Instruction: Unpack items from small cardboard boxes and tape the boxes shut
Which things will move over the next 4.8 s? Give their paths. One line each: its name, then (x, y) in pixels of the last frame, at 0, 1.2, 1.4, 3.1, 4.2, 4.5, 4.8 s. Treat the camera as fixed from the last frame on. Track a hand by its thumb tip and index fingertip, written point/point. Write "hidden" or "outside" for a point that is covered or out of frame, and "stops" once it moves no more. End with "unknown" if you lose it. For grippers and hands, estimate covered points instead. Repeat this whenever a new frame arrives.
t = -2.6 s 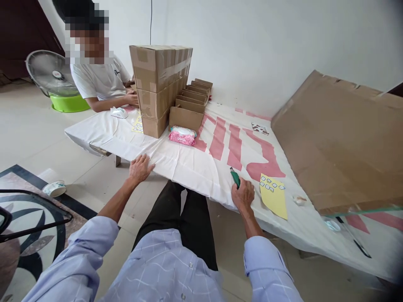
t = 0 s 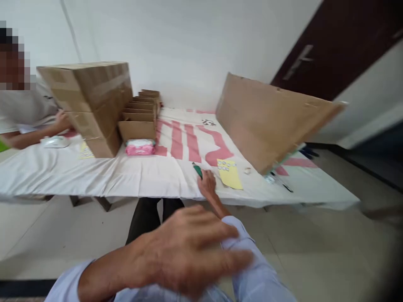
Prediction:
green utility knife: (198, 171) (207, 176) stops
left hand: (225, 262)/(253, 256) (166, 209)/(171, 194) (166, 209)/(171, 193) (191, 232)/(193, 226) unknown
right hand: (201, 177)/(200, 171) (216, 202)/(214, 190) (222, 200)/(219, 191) (170, 153)/(161, 152) unknown

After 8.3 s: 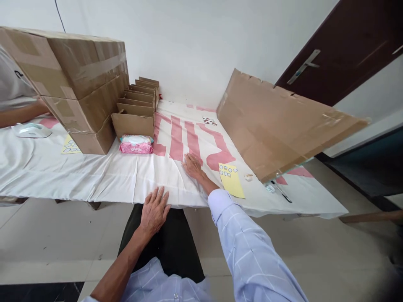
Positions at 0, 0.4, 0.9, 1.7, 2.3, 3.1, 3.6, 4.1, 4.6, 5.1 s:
small taped cardboard box: hidden hidden outside outside outside (69, 154) (77, 160) (127, 167) (152, 175) (152, 176)
left hand: (168, 204)/(170, 194) (150, 184)/(149, 176) (140, 180)/(137, 171) (94, 195)/(87, 188) (48, 185)/(33, 178) (35, 139)/(25, 140) (53, 148)/(41, 148) (104, 165)/(96, 158) (128, 177)/(121, 170) (131, 176)/(124, 169)
right hand: (183, 163)/(184, 156) (186, 159)/(188, 154) (172, 159)/(173, 153) (172, 159)/(172, 158) (171, 164)/(170, 164) (171, 165)/(170, 164) (171, 165)/(170, 163) (154, 164)/(151, 156) (178, 172)/(173, 165) (199, 178)/(200, 176)

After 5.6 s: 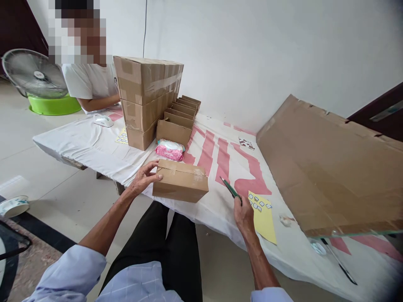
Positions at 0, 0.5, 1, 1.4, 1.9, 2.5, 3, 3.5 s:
green utility knife: (233, 192) (189, 164) (184, 162) (183, 163) (186, 162) (183, 161) (176, 159) (181, 163)
right hand: (237, 195)/(233, 197) (194, 162)/(193, 168) (189, 160)/(190, 167) (188, 161)/(189, 167) (192, 160)/(194, 168) (189, 156)/(191, 165) (185, 157)/(188, 164) (184, 156)/(189, 166)

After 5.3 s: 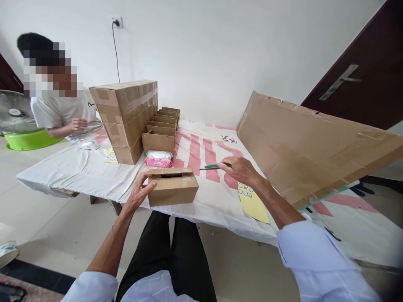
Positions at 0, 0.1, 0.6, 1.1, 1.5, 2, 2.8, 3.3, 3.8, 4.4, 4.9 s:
green utility knife: hidden (221, 173) (227, 198) stops
left hand: (155, 182)/(152, 176) (155, 182)/(154, 175) (158, 183)/(157, 174) (158, 180)/(153, 180) (179, 178)/(178, 175) (184, 176)/(185, 180) (187, 177)/(187, 182) (186, 177)/(186, 181) (187, 176)/(188, 178) (187, 175)/(186, 181) (188, 191)/(189, 196)

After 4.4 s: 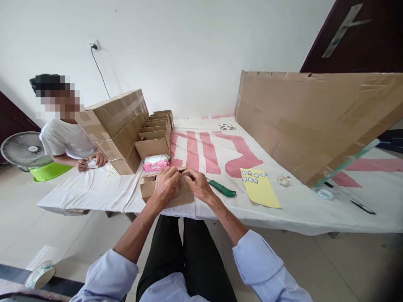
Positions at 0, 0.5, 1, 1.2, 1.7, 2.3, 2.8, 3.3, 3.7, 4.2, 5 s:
strip of clear tape: hidden (181, 184) (180, 191) (179, 188) (189, 191) (213, 202) (221, 205) (221, 208) (266, 197) (285, 185) (286, 184)
left hand: (178, 174)/(179, 180) (181, 190)/(184, 194) (179, 186)/(176, 191) (177, 181)/(175, 186) (188, 185)/(187, 190) (208, 197)/(204, 199) (219, 197)/(217, 200) (219, 200)/(217, 204) (225, 216)/(220, 213) (223, 232)/(219, 232) (227, 236)/(222, 237)
right hand: (185, 176)/(180, 177) (185, 176)/(181, 176) (186, 171)/(183, 172) (191, 174)/(187, 176) (189, 189)/(188, 190) (218, 196)/(216, 202) (215, 213)/(220, 198) (224, 201)/(222, 209) (263, 192)/(262, 197) (282, 183)/(287, 187) (283, 183)/(290, 179)

